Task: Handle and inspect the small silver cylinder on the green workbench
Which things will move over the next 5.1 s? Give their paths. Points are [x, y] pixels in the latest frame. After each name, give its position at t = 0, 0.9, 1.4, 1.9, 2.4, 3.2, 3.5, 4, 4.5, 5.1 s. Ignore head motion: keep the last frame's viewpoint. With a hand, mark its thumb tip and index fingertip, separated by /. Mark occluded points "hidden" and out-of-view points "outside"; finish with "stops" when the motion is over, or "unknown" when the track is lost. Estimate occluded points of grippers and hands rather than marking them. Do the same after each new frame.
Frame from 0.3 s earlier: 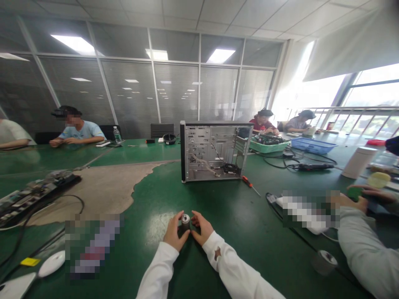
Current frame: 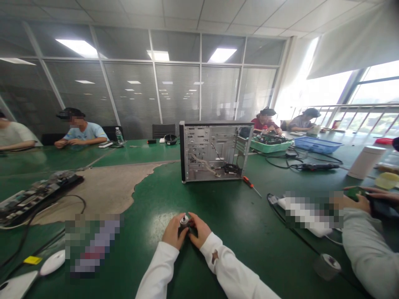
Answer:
small silver cylinder: [185, 220] [180, 224] [177, 222] [180, 222] [185, 222] stops
left hand: [186, 228]/[185, 215] [176, 221]/[178, 214] [175, 220]/[178, 213] [178, 220]/[184, 214] [187, 222]/[183, 218] [179, 220]/[181, 220] [179, 219]/[185, 223] [180, 219]/[181, 220] stops
right hand: [193, 236]/[189, 214] [184, 236]/[187, 214] [180, 234]/[184, 214] [180, 234]/[187, 212] [187, 232]/[191, 212] [186, 238]/[189, 212] [185, 237]/[189, 211] [186, 232]/[192, 213] [187, 237]/[191, 213] [185, 240]/[189, 213]

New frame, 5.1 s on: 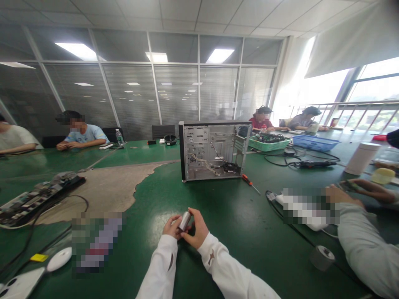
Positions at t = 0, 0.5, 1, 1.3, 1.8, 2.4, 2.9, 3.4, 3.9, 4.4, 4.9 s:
left hand: [183, 217]/[179, 215] [181, 217]/[181, 215] [181, 216]/[181, 217] [189, 222]/[184, 217] [188, 225]/[183, 216] [186, 224]/[179, 216] [183, 222]/[178, 213] [177, 215]/[174, 206] [182, 219]/[177, 210] [183, 221]/[178, 206] [186, 221]/[181, 212]
right hand: [186, 235]/[189, 210] [185, 231]/[191, 210] [186, 228]/[193, 209] [187, 234]/[188, 211] [188, 234]/[187, 211] [191, 229]/[190, 212] [191, 230]/[188, 213] [192, 231]/[187, 214] [189, 226]/[189, 213] [192, 225]/[191, 215] [192, 225]/[191, 215]

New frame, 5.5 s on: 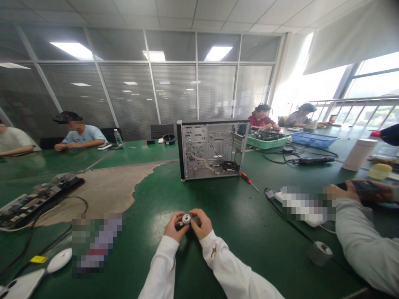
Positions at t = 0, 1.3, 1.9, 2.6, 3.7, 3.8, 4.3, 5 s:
small silver cylinder: [186, 220] [174, 218] [176, 220] [176, 220] [187, 225] [188, 228] [258, 265] [335, 266]
left hand: [188, 226]/[183, 215] [179, 222]/[175, 214] [171, 229]/[172, 214] [150, 218]/[143, 227] [176, 228]/[178, 224] [175, 227]/[178, 224] [174, 223]/[175, 220] [175, 222]/[175, 219]
right hand: [193, 223]/[189, 214] [202, 217]/[201, 216] [212, 207]/[212, 204] [217, 203]/[218, 203] [189, 236]/[188, 218] [190, 237]/[189, 222] [260, 275]/[260, 258] [333, 270]/[346, 259]

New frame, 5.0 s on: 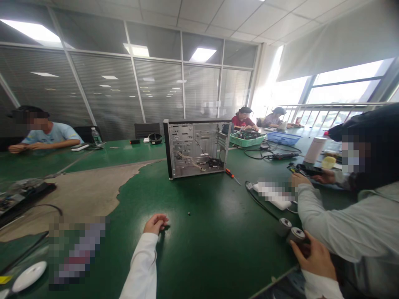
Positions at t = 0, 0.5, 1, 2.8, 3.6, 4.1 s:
small silver cylinder: [297, 238] [295, 238] [295, 238] [295, 238] [267, 237] [193, 222]
right hand: [295, 242]/[305, 233] [201, 229]/[193, 217] [221, 221]/[216, 221] [298, 236]/[299, 231] [264, 241]/[271, 227] [195, 230]/[190, 215]

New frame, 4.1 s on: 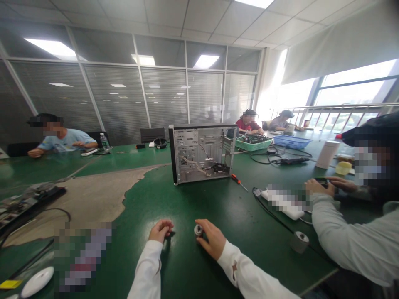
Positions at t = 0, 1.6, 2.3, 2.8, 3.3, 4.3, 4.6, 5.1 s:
small silver cylinder: [199, 231] [177, 221] [178, 226] [182, 221] [190, 214] [177, 219] [175, 221] [182, 228]
left hand: [169, 226]/[170, 223] [174, 221]/[172, 216] [174, 220]/[176, 221] [171, 218]/[175, 220] [183, 225]/[181, 217] [172, 220]/[168, 221] [169, 218]/[168, 221] [176, 219]/[174, 225]

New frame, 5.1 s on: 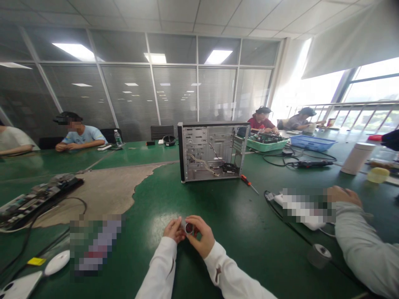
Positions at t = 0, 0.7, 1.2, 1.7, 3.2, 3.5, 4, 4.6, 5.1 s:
small silver cylinder: [188, 227] [195, 216] [190, 220] [190, 222] [187, 219] [192, 221] [195, 216] [188, 219] [188, 226]
left hand: [182, 216]/[180, 223] [188, 225]/[187, 214] [191, 228]/[185, 212] [190, 224]/[186, 218] [184, 218]/[187, 221] [188, 220]/[189, 223] [182, 218]/[186, 217] [191, 225]/[183, 210] [190, 234]/[186, 215]
right hand: [190, 236]/[186, 222] [201, 215]/[201, 216] [196, 218]/[195, 229] [195, 216]/[190, 227] [192, 233]/[193, 214] [195, 230]/[191, 216] [198, 219]/[203, 215] [195, 220]/[191, 228] [196, 225]/[197, 218]

